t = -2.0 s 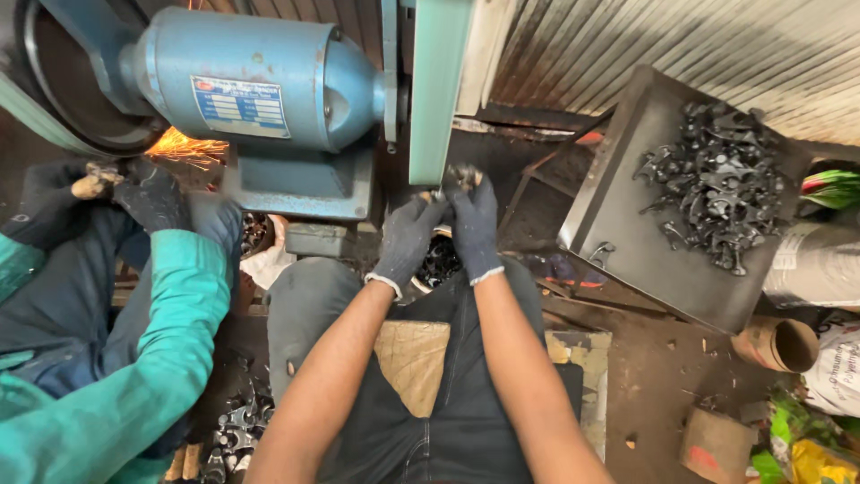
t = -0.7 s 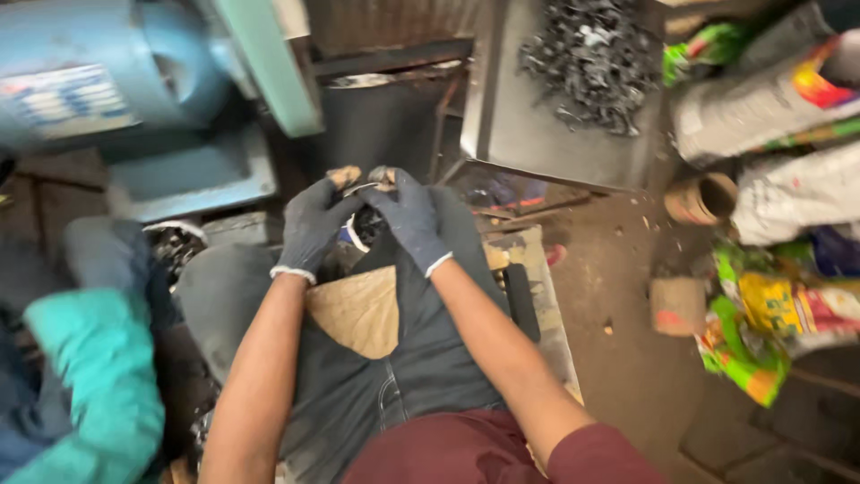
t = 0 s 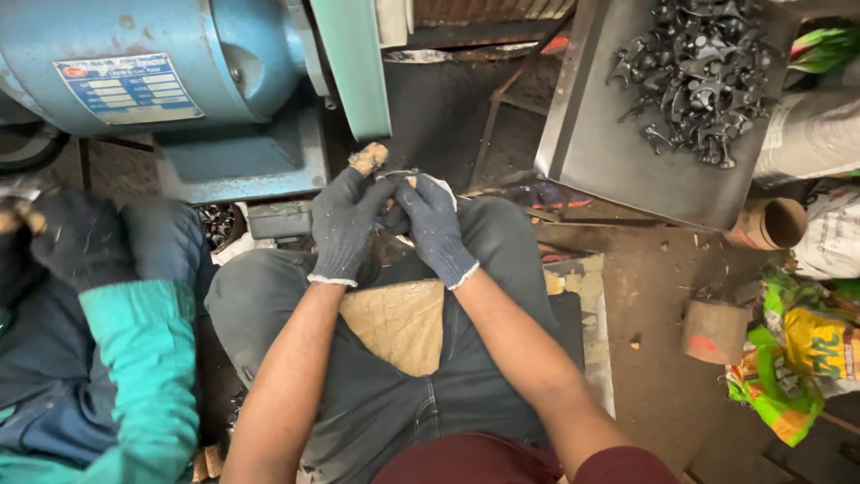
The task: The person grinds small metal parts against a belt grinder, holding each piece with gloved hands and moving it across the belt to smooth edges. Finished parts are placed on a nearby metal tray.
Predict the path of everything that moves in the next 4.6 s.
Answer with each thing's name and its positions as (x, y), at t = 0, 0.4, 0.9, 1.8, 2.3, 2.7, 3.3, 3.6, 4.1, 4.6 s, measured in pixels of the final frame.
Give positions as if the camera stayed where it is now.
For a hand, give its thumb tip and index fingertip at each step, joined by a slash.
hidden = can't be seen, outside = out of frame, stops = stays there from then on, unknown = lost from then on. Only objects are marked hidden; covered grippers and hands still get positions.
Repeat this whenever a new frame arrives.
small dark forked metal part: (395, 175) (368, 153) (422, 140) (415, 163) (379, 148) (392, 144) (395, 166) (386, 166) (374, 166) (383, 153)
left hand: (390, 184)/(377, 155) (360, 162)/(351, 178) (405, 149)/(402, 155) (404, 171)/(390, 175) (372, 155)/(379, 171) (392, 148)/(392, 158) (381, 183)/(376, 165) (368, 169)/(365, 171) (370, 170)/(365, 177) (382, 162)/(376, 171)
right hand: (402, 188)/(391, 185) (377, 164)/(371, 167) (426, 155)/(421, 146) (418, 172)/(416, 159) (391, 156)/(390, 159) (409, 152)/(405, 153) (399, 174)/(396, 163) (391, 174)/(393, 175) (389, 174)/(390, 177) (401, 159)/(399, 165)

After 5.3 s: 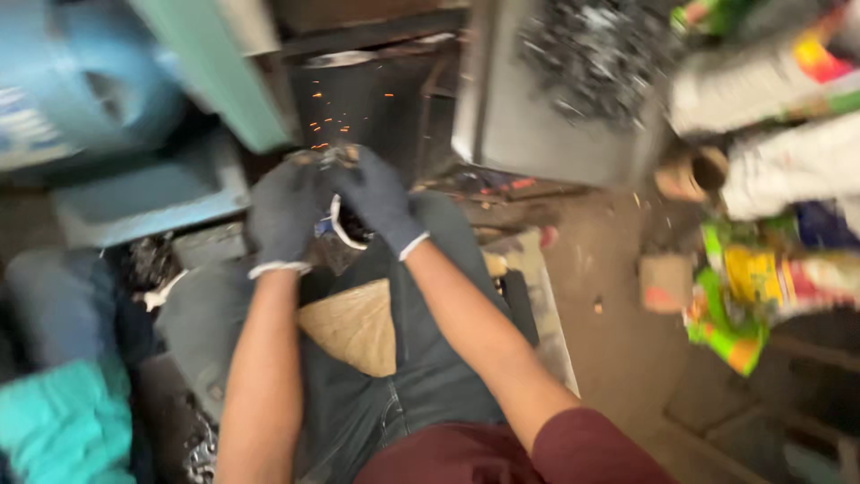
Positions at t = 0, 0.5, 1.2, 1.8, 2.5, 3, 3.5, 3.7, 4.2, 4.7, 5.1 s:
small dark forked metal part: (329, 157) (314, 190) (305, 158) (293, 151) (302, 154) (323, 167) (327, 162) hidden hidden hidden hidden
small dark forked metal part: hidden hidden hidden hidden hidden hidden hidden hidden (498, 124) (342, 183) (309, 161)
left hand: (315, 171)/(309, 172) (306, 198)/(318, 204) (297, 174)/(307, 174) (283, 158)/(288, 171) (299, 167)/(308, 172) (313, 172)/(314, 184) (310, 186)/(314, 190) (371, 247)/(379, 235) (398, 242)/(401, 233) (356, 196)/(349, 187) (303, 181)/(288, 172)
right hand: (333, 169)/(338, 149) (321, 219)/(302, 187) (305, 178)/(294, 164) (297, 178)/(285, 157) (301, 167)/(298, 167) (328, 158)/(332, 128) (358, 136)/(359, 114) (479, 80)/(493, 71) (499, 126)/(511, 115) (346, 181)/(349, 160) (321, 171)/(318, 172)

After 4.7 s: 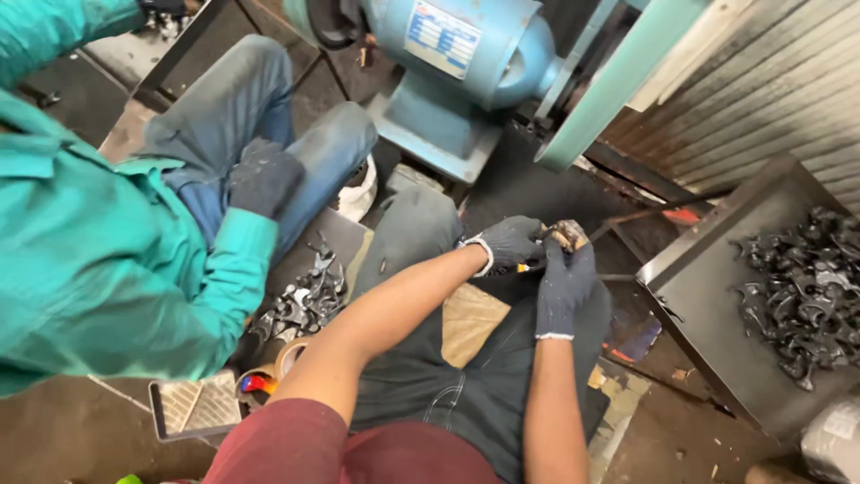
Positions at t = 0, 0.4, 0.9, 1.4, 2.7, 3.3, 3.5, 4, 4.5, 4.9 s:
small dark forked metal part: (551, 234) (545, 203) (538, 193) (557, 207) (537, 191) (543, 199) (549, 201) (533, 187) (544, 187) (562, 198)
left hand: (551, 250)/(548, 240) (531, 211)/(523, 198) (531, 192)/(518, 201) (550, 203)/(534, 210) (535, 190)/(522, 204) (536, 206)/(529, 202) (533, 210)/(531, 197) (526, 189)/(513, 196) (541, 193)/(529, 203) (554, 201)/(541, 209)
right hand: (558, 235)/(572, 224) (548, 215)/(542, 214) (542, 201)/(537, 200) (553, 217)/(551, 207) (542, 205)/(536, 206) (549, 210)/(544, 209) (547, 213)/(545, 206) (537, 196)/(532, 195) (557, 197)/(550, 197) (572, 205)/(564, 205)

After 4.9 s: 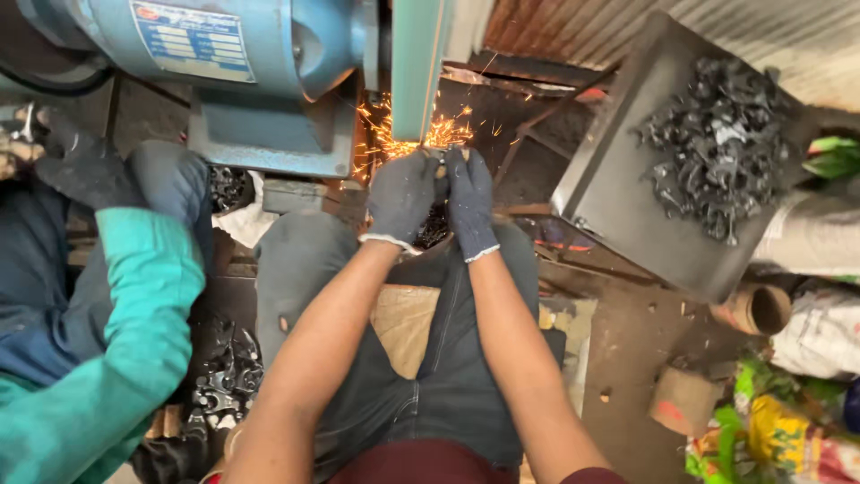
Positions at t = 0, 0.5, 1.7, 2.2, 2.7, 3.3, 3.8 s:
small dark forked metal part: (441, 152) (416, 185) (413, 160) (420, 189) (413, 153) (436, 158) (445, 173)
left hand: (433, 160)/(425, 171) (412, 184)/(413, 187) (403, 163)/(402, 167) (409, 181)/(410, 193) (402, 166)/(413, 167) (426, 171)/(419, 179) (422, 194)/(416, 185)
right hand: (453, 157)/(447, 158) (413, 207)/(415, 169) (406, 177)/(402, 159) (410, 207)/(407, 169) (405, 163)/(398, 154) (439, 156)/(451, 130) (478, 162)/(481, 148)

